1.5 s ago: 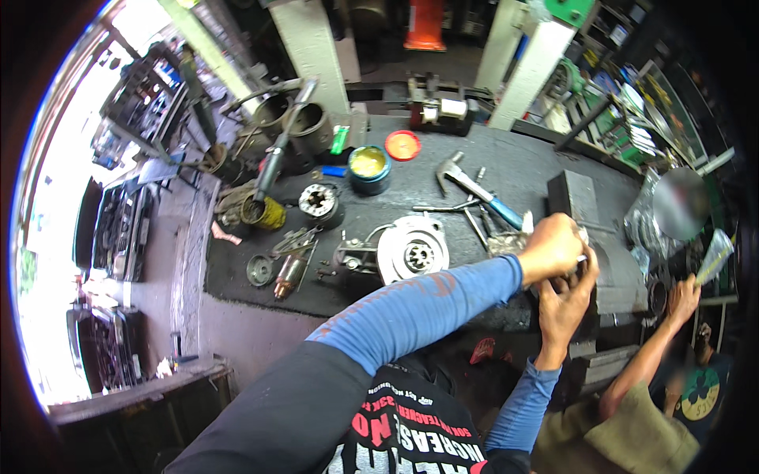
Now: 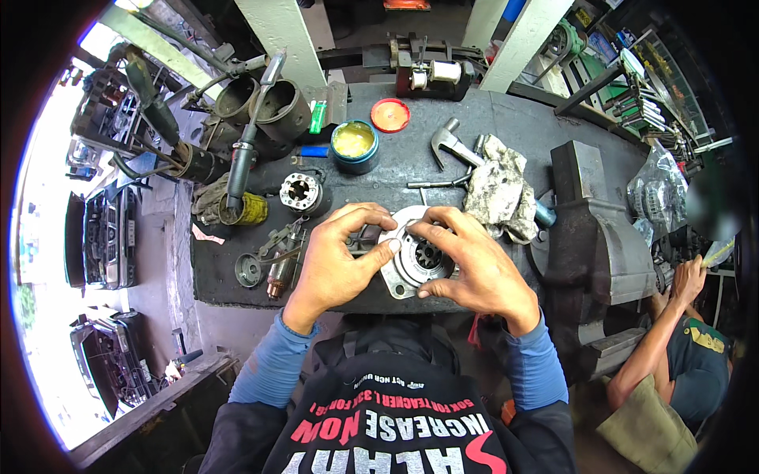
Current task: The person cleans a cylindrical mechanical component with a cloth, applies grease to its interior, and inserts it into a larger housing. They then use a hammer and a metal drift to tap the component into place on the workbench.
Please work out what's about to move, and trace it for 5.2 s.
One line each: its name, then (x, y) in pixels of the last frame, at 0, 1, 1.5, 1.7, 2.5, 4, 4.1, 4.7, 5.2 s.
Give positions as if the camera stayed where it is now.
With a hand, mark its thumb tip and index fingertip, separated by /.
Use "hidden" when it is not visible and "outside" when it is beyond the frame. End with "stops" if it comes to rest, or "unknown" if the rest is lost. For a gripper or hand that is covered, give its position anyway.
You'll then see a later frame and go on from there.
round metal ring insert: (425, 254) (423, 258) (423, 259) (424, 259) (423, 258) (418, 271) (419, 271) (426, 256) (426, 254)
dirty white cloth: (500, 190) (500, 190) (500, 190) (500, 190) (500, 190) (500, 190) (500, 190) (500, 190) (514, 198)
left hand: (391, 247)/(390, 226) (388, 256)/(398, 232) (387, 266)/(405, 235) (393, 278)/(406, 235) (399, 284)/(416, 229) (412, 238)/(406, 216) (412, 238)/(408, 214) (404, 233)/(401, 192) (383, 226)/(375, 191)
right hand: (427, 296)/(415, 229) (436, 294)/(433, 228) (439, 289)/(430, 228) (441, 287)/(431, 227) (441, 284)/(426, 223) (431, 267)/(437, 296) (436, 266)/(438, 294) (488, 202)/(499, 185) (537, 209)/(540, 194)

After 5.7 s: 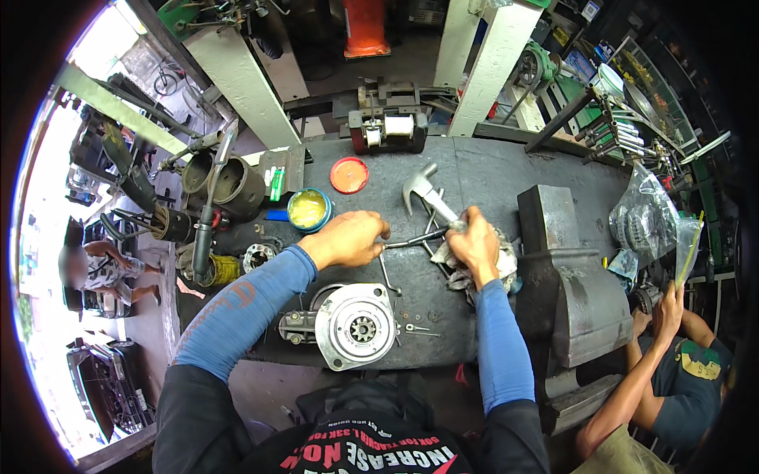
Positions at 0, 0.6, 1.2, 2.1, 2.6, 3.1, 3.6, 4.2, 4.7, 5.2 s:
dirty white cloth: (480, 261) (498, 204) (483, 240) stops
claw hammer with blue handle: (447, 211) (596, 207) (602, 230) (490, 127) (464, 120) (447, 124) (439, 127) (444, 134) (456, 142) (490, 149)
black-handled screwdriver: hidden (457, 226) (424, 127) (367, 208) (380, 210) (378, 212) (377, 212) (379, 211) (386, 212) (386, 212)
left hand: (380, 247)/(385, 235) (447, 258)/(455, 254) (449, 143)/(449, 126) (374, 195)/(388, 185) (390, 199)/(400, 189) (388, 199)/(395, 202) (388, 204)/(394, 191) (393, 210)/(395, 191) (396, 210)/(400, 191) (395, 214)/(392, 189)
right hand: (456, 230)/(467, 218) (562, 191)/(564, 184) (636, 154)/(613, 168) (467, 84)/(467, 95) (427, 95)/(433, 100) (422, 99)/(425, 113) (415, 107)/(421, 123) (415, 111)/(420, 126) (425, 121)/(429, 134) (448, 119)/(452, 135)

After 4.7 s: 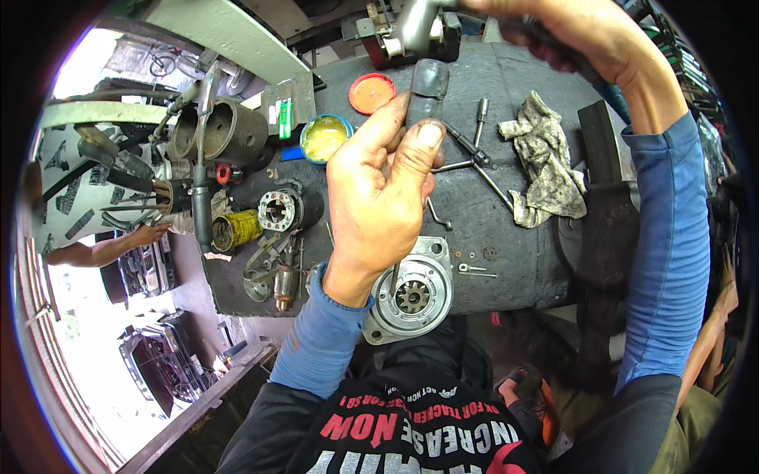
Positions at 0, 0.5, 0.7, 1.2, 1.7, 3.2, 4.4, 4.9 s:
claw hammer with blue handle: (516, 18) (565, 30) (573, 38) (571, 51) (727, 207) (482, 372) (510, 283) (516, 329)
black-handled screwdriver: (421, 128) (421, 129) (425, 128) (427, 133) (561, 174) (389, 236) (376, 239) (378, 250)
left hand: (435, 123)/(438, 98) (434, 130)/(425, 97) (431, 123)/(432, 100) (445, 132)/(441, 104) (577, 195)/(563, 140) (411, 258)/(396, 217) (396, 279)/(386, 225) (395, 279)/(385, 240)
right hand: outside/(467, 19) outside/(501, 20) (495, 0)/(502, 19) (517, 9)/(515, 23) (671, 173)/(670, 145) (448, 375)/(459, 346) (478, 288)/(498, 258) (489, 331)/(505, 310)

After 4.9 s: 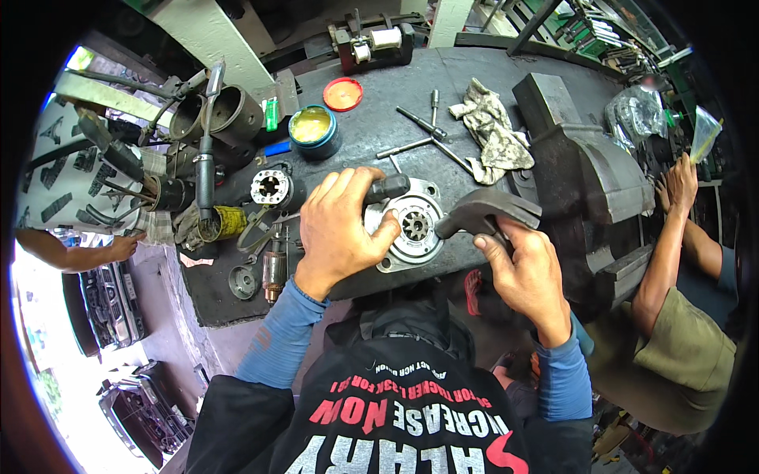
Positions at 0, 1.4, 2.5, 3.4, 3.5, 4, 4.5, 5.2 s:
claw hammer with blue handle: (504, 231) (483, 237) (494, 245) (489, 249) (499, 241) (476, 181) (521, 197) (485, 245)
right hand: (483, 237)/(490, 220) (469, 240)/(450, 187) (473, 254)/(472, 227) (462, 259)/(475, 239) (473, 250)/(486, 232) (458, 188)/(466, 169) (495, 208)/(504, 198) (466, 257)/(467, 227)

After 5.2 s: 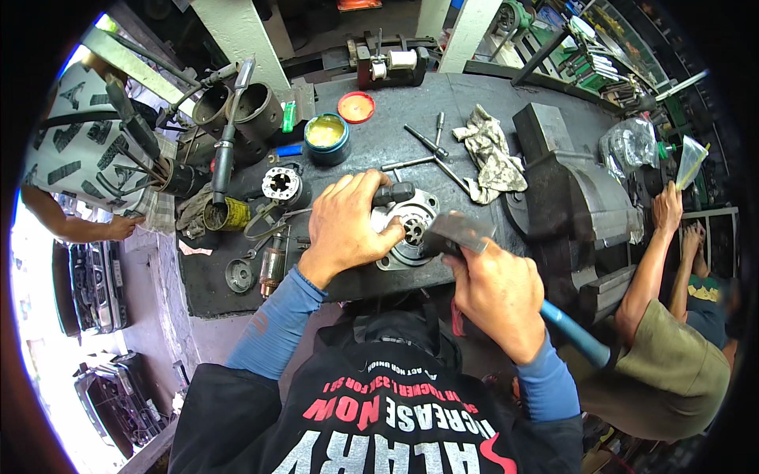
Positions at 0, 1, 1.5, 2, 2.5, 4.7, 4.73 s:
claw hammer with blue handle: (477, 251) (473, 188) (483, 195) (461, 284) (480, 280) (546, 181) (545, 181)
black-handled screwdriver: (381, 196) (378, 199) (376, 201) (374, 198) (372, 199) (386, 160) (386, 160)
dark metal socket drift: (427, 142) (427, 142) (427, 142) (427, 142) (427, 142) (426, 201) (426, 198)
left hand: (393, 223)/(382, 186) (378, 215)/(379, 188) (378, 216)/(376, 192) (388, 216)/(376, 188) (394, 218)/(376, 188) (440, 203)/(439, 186) (439, 202)/(438, 184)
right hand: (459, 261)/(461, 234) (449, 201)/(458, 186) (457, 207)/(466, 189) (437, 291)/(434, 241) (456, 287)/(460, 244) (549, 186)/(561, 168) (531, 193)/(544, 172)

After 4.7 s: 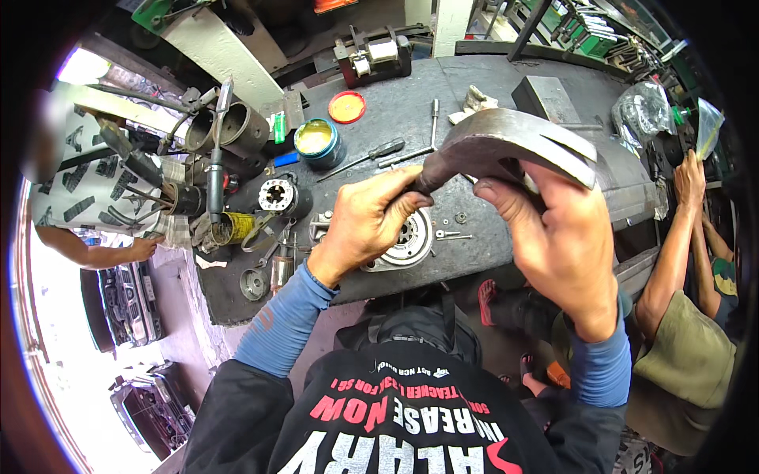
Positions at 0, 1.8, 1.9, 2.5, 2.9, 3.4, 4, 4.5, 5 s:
claw hammer with blue handle: (522, 160) (552, 249) (559, 245) (577, 237) (533, 236) (587, 181) (570, 119) (608, 201) (592, 251)
dark metal socket drift: (414, 190) (430, 245) (435, 243) (384, 206) (403, 239) (407, 175) (424, 191) (458, 238) (462, 257)
left hand: (422, 193)/(421, 174) (427, 262)/(439, 230) (424, 261)/(437, 230) (388, 224)/(391, 201) (412, 249)/(414, 221) (407, 189)/(412, 172) (420, 204)/(421, 184) (448, 254)/(459, 227) (447, 274)/(458, 247)
right hand: (503, 177)/(522, 150) (518, 267)/(529, 232) (518, 271)/(530, 237) (539, 256)/(557, 221) (506, 257)/(526, 220) (551, 206)/(573, 167) (504, 178)/(526, 140) (570, 221)/(584, 188) (544, 281)/(568, 242)

